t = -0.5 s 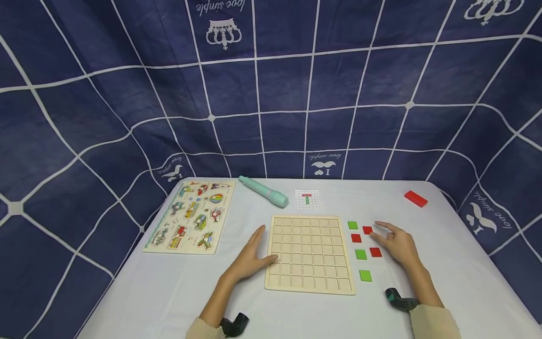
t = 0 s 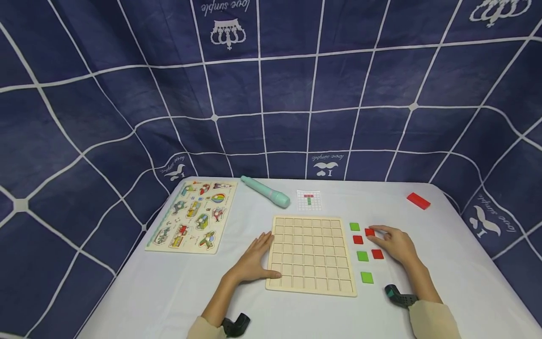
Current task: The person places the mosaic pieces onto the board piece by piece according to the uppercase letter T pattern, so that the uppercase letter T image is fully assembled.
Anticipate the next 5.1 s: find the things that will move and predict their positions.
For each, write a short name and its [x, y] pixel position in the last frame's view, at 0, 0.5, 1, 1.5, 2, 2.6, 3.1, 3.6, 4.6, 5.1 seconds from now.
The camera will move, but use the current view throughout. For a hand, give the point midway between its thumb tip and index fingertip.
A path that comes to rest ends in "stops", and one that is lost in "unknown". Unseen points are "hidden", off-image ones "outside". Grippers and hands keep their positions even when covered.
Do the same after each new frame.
red square tile: [370, 232] [370, 232] [338, 220] [302, 222] [298, 229] stops
right hand: [371, 235] [370, 236] [337, 224] [299, 224] [295, 232] [295, 232] [295, 232] [299, 234] [359, 241] [360, 242]

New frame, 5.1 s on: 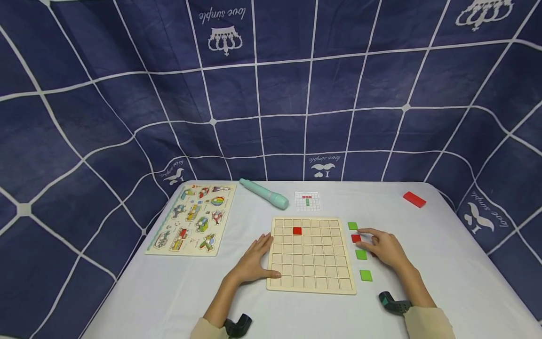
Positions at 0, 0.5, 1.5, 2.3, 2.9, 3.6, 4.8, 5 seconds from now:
red square tile: [356, 238] [356, 238] [352, 234] [311, 227] [307, 229] stops
right hand: [357, 241] [358, 242] [353, 238] [310, 229] [306, 232] [307, 233] [373, 253] [374, 253]

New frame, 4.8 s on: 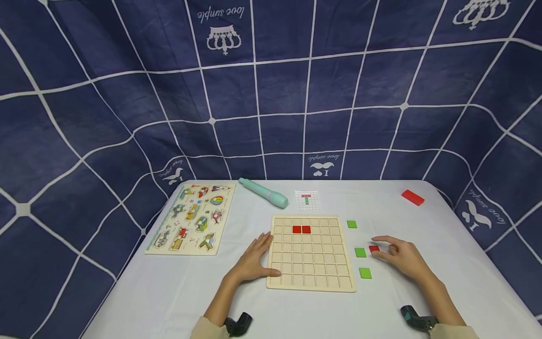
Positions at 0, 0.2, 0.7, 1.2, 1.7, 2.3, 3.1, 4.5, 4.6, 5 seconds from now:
red square tile: [373, 249] [373, 249] [375, 249] [375, 249] [371, 243] [333, 228] [316, 228] stops
right hand: [373, 250] [373, 251] [374, 254] [375, 254] [371, 249] [331, 231] [313, 231] [350, 224] stops

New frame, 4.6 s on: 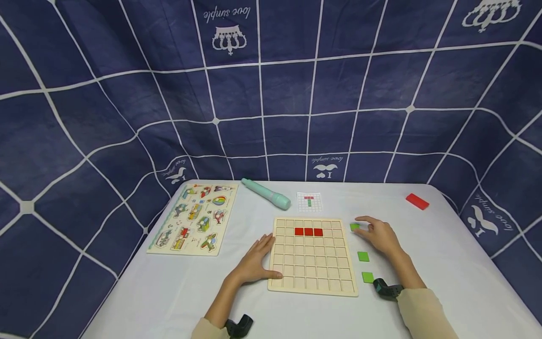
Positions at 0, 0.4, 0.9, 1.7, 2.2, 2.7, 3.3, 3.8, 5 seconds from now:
green square tile: [354, 226] [354, 226] [355, 227] [356, 228] [348, 222] [319, 228] [309, 238] stops
right hand: [355, 228] [354, 228] [354, 230] [357, 232] [348, 226] [319, 231] [307, 240] [308, 243] [342, 252]

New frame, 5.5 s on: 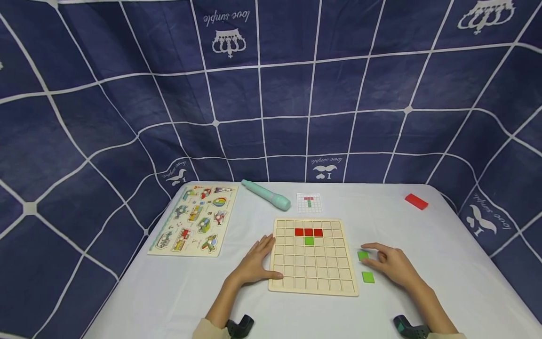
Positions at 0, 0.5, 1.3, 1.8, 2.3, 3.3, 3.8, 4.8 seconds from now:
green square tile: [362, 255] [362, 255] [363, 257] [354, 249] [319, 245] [309, 250] stops
right hand: [361, 259] [362, 261] [363, 262] [352, 254] [318, 248] [307, 253] [307, 253] [338, 264]

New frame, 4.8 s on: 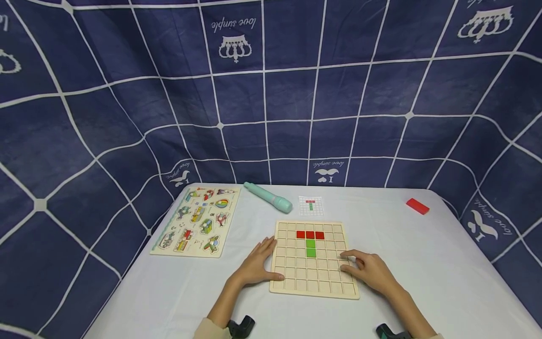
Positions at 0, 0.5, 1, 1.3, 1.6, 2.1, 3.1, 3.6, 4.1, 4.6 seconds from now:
green square tile: [369, 279] [369, 279] [369, 279] [369, 279] [369, 279] [369, 278] [321, 259] [312, 259] stops
right hand: [340, 266] [362, 278] [366, 281] [367, 284] [367, 284] [369, 284] [319, 264] [311, 264] stops

